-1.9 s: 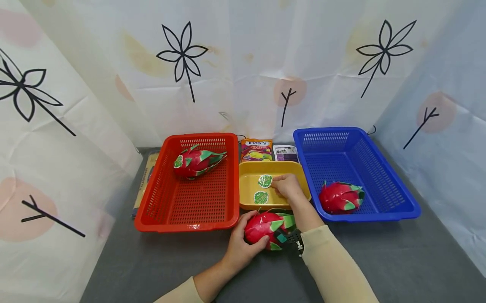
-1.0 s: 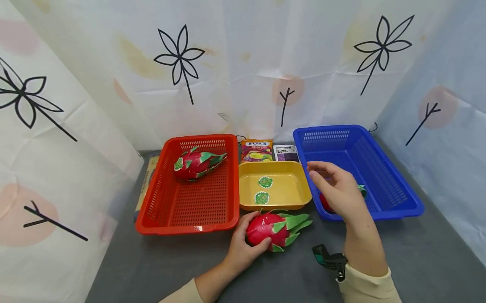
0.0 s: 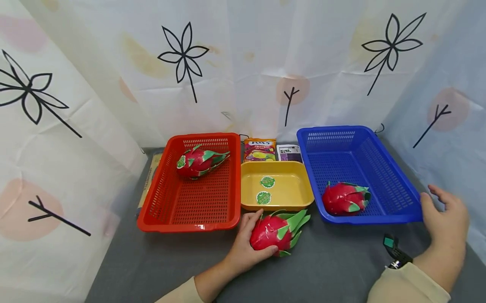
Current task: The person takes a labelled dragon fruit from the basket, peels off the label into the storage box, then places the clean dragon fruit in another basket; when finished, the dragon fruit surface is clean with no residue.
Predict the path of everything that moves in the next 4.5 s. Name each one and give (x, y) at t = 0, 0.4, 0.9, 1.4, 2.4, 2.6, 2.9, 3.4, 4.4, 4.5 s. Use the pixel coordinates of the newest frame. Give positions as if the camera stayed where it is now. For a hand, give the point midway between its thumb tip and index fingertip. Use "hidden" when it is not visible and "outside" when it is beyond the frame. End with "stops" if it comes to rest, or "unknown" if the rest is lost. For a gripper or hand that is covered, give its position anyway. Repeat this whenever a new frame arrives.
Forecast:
red dragon fruit with green tips: (275, 233) (275, 235) (280, 244) (304, 167) (336, 168) (335, 168) (335, 168) (327, 167) stops
left hand: (270, 230) (269, 231) (268, 232) (295, 160) (337, 163) (336, 162) (338, 156) (335, 158) (180, 188) (166, 190)
right hand: (433, 191) (418, 192) (418, 192) stops

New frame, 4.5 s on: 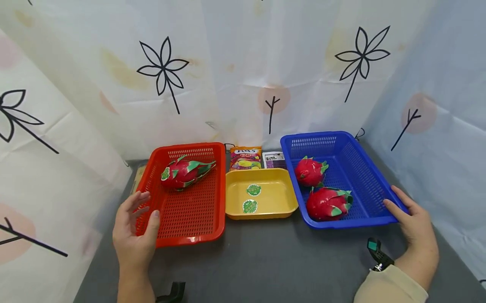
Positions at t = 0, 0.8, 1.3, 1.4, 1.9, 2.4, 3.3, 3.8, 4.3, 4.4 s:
left hand: (146, 203) (124, 222) stops
right hand: (391, 192) (392, 189) (363, 169) (348, 168) (281, 157) (225, 156) (186, 161) (189, 173) (187, 180) (186, 180)

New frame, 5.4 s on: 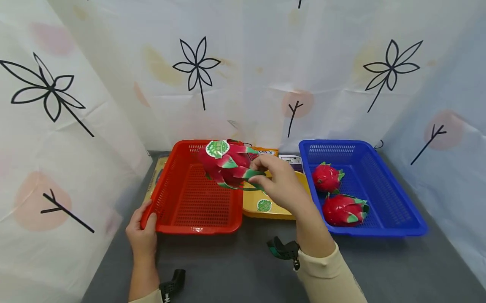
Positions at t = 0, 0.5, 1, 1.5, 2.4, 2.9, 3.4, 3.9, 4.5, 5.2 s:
red dragon fruit with long green leaves: (229, 163) (269, 204) (282, 240) (281, 250) (283, 250) (285, 252) (292, 250) (290, 249) (288, 246) (286, 244)
round green and white sticker label: (217, 149) (262, 190) (274, 227) (270, 244) (280, 246) stops
left hand: (148, 207) (148, 206) (148, 207) (148, 208) (213, 202) (264, 228) (282, 247) stops
right hand: (249, 178) (294, 224) (305, 260) (302, 266) (303, 267) (304, 269) (312, 267) (310, 265) (291, 250) (279, 242)

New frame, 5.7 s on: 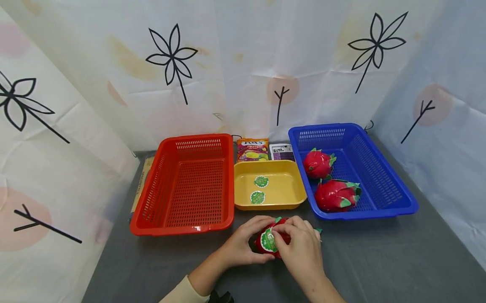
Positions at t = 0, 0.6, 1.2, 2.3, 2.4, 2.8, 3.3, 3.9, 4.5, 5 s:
round green and white sticker label: (268, 240) (270, 239) (268, 238) (250, 164) (246, 167) (242, 183) stops
left hand: (274, 241) (275, 241) (275, 239) (269, 234) (268, 233) (267, 233) (267, 233) (268, 233) stops
right hand: (273, 234) (273, 236) (272, 234) (256, 163) (252, 166) (247, 180) (248, 183) (254, 170) (335, 166) (392, 171)

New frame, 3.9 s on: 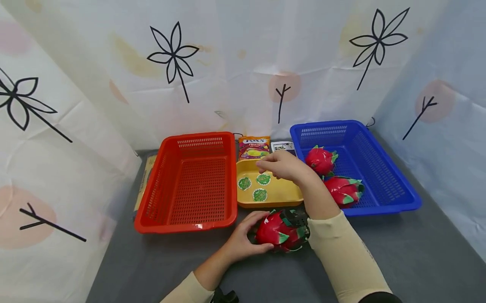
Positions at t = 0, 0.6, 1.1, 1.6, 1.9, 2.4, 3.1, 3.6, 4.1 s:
red dragon fruit with long green leaves: (279, 231) (284, 232) (284, 232) (286, 235) (284, 237) (289, 227) (365, 137) (366, 157) (359, 160)
left hand: (271, 230) (273, 231) (274, 231) (276, 233) (272, 237) (268, 224) (352, 139) (362, 156) (355, 159)
right hand: (257, 168) (337, 163) (394, 168) (404, 180) (406, 182) stops

